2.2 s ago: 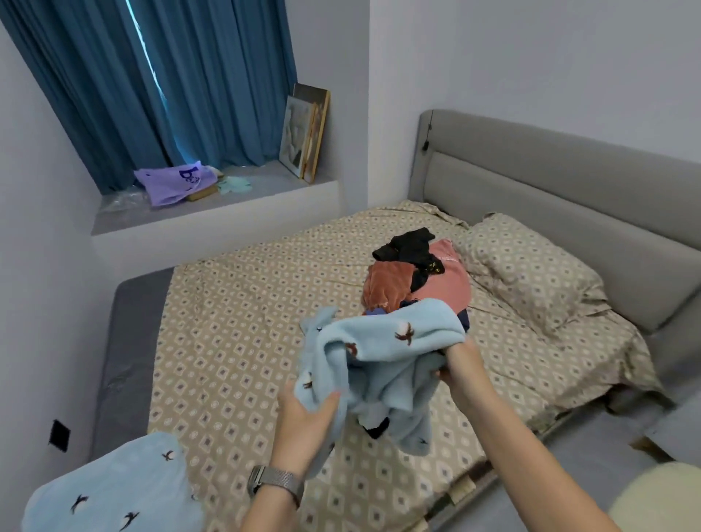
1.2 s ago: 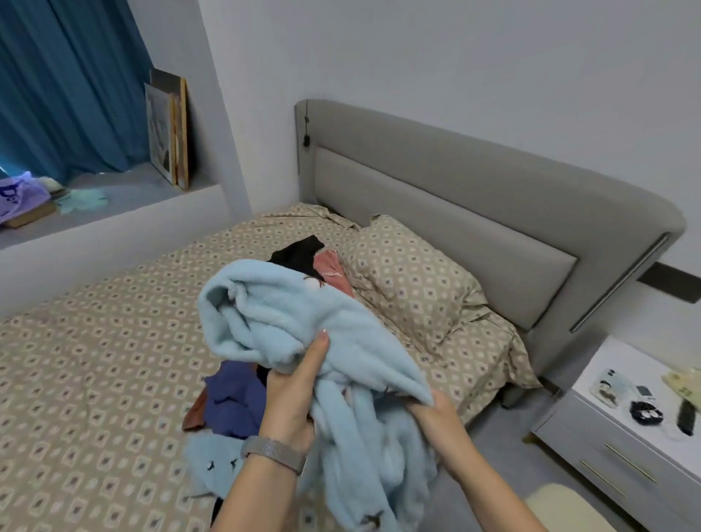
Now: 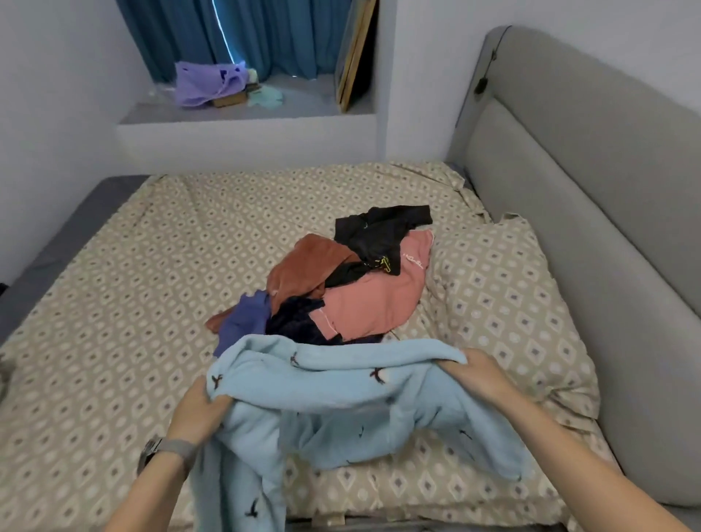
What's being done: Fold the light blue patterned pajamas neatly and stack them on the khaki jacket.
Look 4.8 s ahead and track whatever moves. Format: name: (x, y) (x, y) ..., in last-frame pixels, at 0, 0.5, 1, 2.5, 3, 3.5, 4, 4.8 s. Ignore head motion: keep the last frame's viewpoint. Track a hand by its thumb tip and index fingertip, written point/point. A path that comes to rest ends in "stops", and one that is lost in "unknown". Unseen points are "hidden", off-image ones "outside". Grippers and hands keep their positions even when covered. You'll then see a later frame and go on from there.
light blue patterned pajama pants: (345, 389) (356, 357) (368, 374) (388, 436) (374, 430) (361, 423) (357, 431) (312, 440)
left hand: (234, 393)/(233, 380) (301, 421)/(307, 395) (309, 467)/(304, 433) (266, 456)/(254, 451) (331, 515)/(291, 456) (257, 455)/(253, 448) (238, 466)/(239, 448) (178, 464)/(189, 476)
right hand: (434, 357)/(435, 366) (408, 393)/(409, 370) (424, 466)/(449, 427) (464, 464)/(474, 460) (430, 467)/(441, 460) (474, 451)/(486, 442) (354, 518)/(343, 474) (256, 475)/(251, 443)

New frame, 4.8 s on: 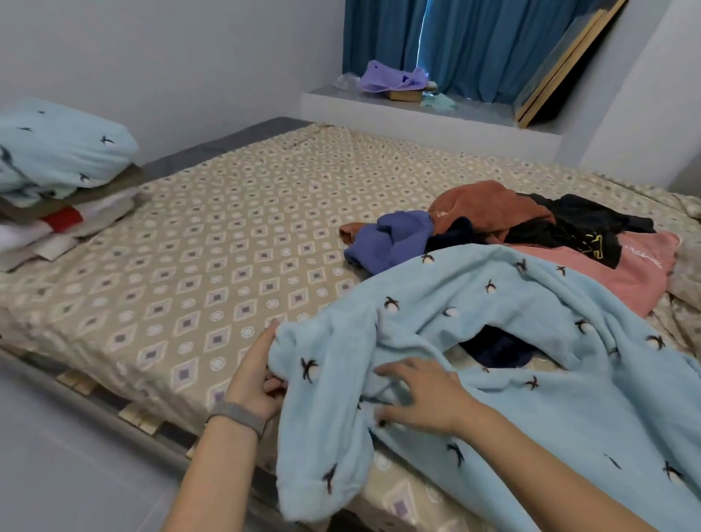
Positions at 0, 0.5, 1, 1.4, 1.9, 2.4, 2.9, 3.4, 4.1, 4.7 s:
light blue patterned pajama pants: (504, 395) (502, 385) (443, 302) (390, 302) (375, 354) (427, 339) (433, 352) (449, 354) (421, 299) (432, 309)
left hand: (280, 325)/(290, 347) (286, 354)/(288, 344) (255, 312)/(247, 326) (198, 289)/(231, 301) (213, 317)/(171, 322) (308, 335)/(299, 312) (309, 320)/(294, 310) (354, 271)/(359, 282) (353, 229)/(340, 206) (294, 283)/(278, 284)
right hand: (376, 410)/(375, 365) (378, 387)/(362, 365) (289, 287)/(313, 296) (252, 307)/(277, 318) (283, 281)/(288, 284) (368, 249)/(373, 244) (359, 229)/(360, 222) (352, 304)/(334, 283) (386, 218)/(392, 217) (380, 271)/(386, 256)

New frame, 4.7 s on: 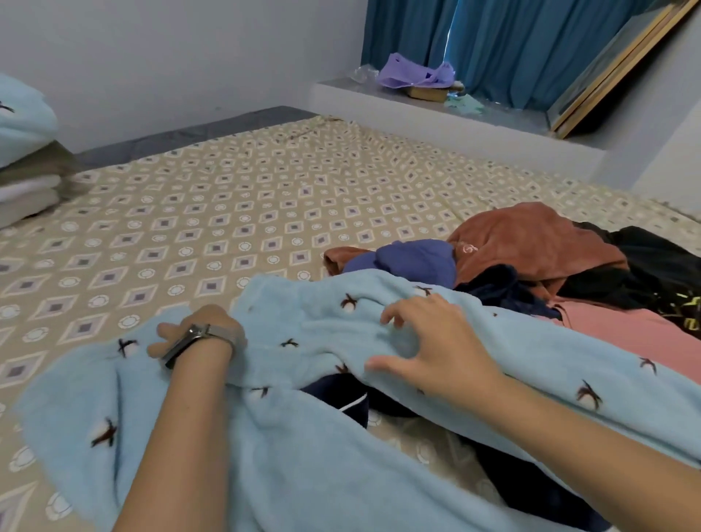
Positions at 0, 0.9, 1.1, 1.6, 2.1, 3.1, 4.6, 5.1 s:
light blue patterned pajama pants: (449, 417) (489, 410) (545, 445) outside (626, 519) outside outside outside
left hand: (241, 338)/(217, 339) (251, 299)/(234, 298) (264, 292)/(227, 280) (629, 442)/(617, 387) (609, 390)/(594, 330) outside (308, 492)/(297, 494) (247, 420)/(253, 426)
right hand: (366, 356)/(380, 321) (370, 406)/(362, 406) (438, 403)/(417, 391) outside outside unknown

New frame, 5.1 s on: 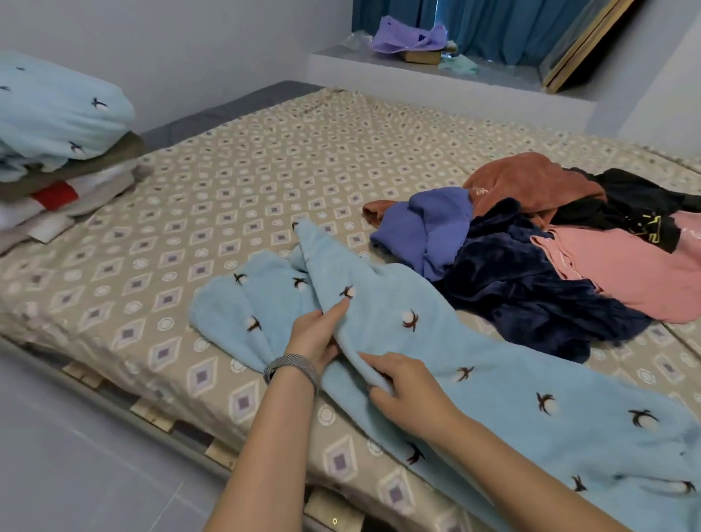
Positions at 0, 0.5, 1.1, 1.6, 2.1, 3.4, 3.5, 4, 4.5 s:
light blue patterned pajama pants: (466, 389) (463, 394) (446, 391) (425, 390) (352, 347) (448, 407) (461, 410) (520, 454) (481, 421)
left hand: (353, 302)/(353, 310) (271, 323)/(276, 302) (243, 293)/(236, 275) (264, 293)/(244, 298) (218, 292)/(210, 283) (459, 336)/(454, 305) (451, 346)/(445, 317) (575, 398)/(543, 356) (594, 430)/(561, 399)
right hand: (372, 383)/(348, 358) (351, 433)/(321, 405) (380, 331)/(388, 295) (314, 279)/(337, 289) (267, 244)/(278, 239) (515, 401)/(520, 375) (524, 402)/(544, 386) (620, 385)/(620, 354) outside

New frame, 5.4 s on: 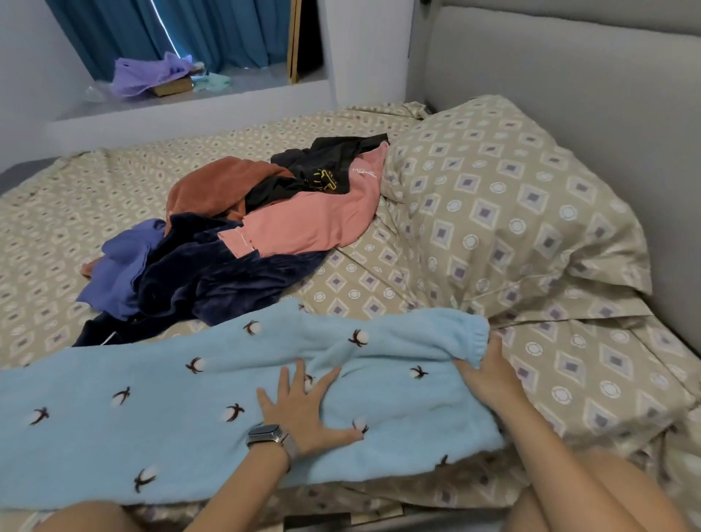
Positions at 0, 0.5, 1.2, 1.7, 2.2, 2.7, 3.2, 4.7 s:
light blue patterned pajama pants: (208, 406) (204, 400) (239, 397) (239, 395) (205, 419) (206, 418) (213, 411) (185, 390)
left hand: (363, 432)/(339, 369) (330, 324)/(334, 306) (438, 381)/(423, 349) (429, 367)/(415, 327) (399, 443)/(391, 399) (393, 455)/(383, 403) (432, 427)/(414, 374) outside
right hand: (451, 350)/(469, 334) (456, 313)/(456, 319) (451, 391)/(462, 391) (488, 387)/(496, 403) (475, 357)/(489, 361) (468, 300)/(481, 327) (444, 387)/(466, 374) (65, 423)/(97, 366)

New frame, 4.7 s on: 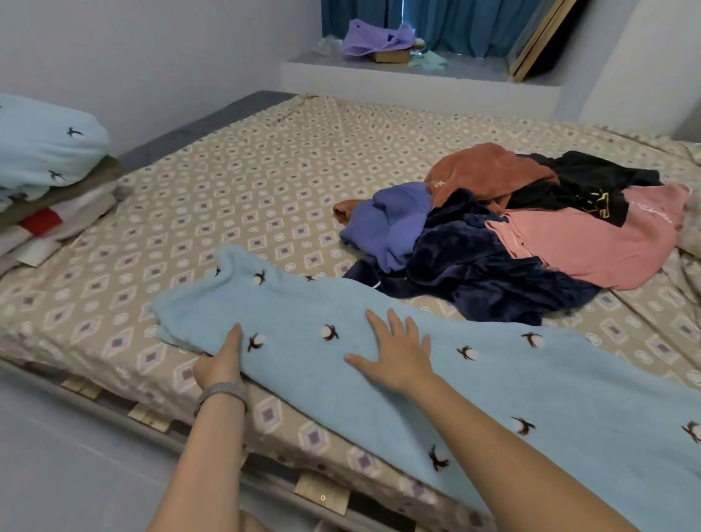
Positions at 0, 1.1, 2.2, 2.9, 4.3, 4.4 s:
light blue patterned pajama pants: (460, 378) (573, 440) (582, 440) (576, 448) (470, 380) (463, 383)
left hand: (242, 324)/(227, 338) (472, 438)/(527, 410) (350, 362)/(344, 341) (482, 410)/(447, 372) (327, 339)/(360, 330) (325, 339)/(358, 330)
right hand: (348, 353)/(371, 309) (556, 364)/(531, 385) (506, 384)/(538, 343) (590, 415)/(585, 384) (363, 347)/(366, 340) (360, 370)/(356, 356)

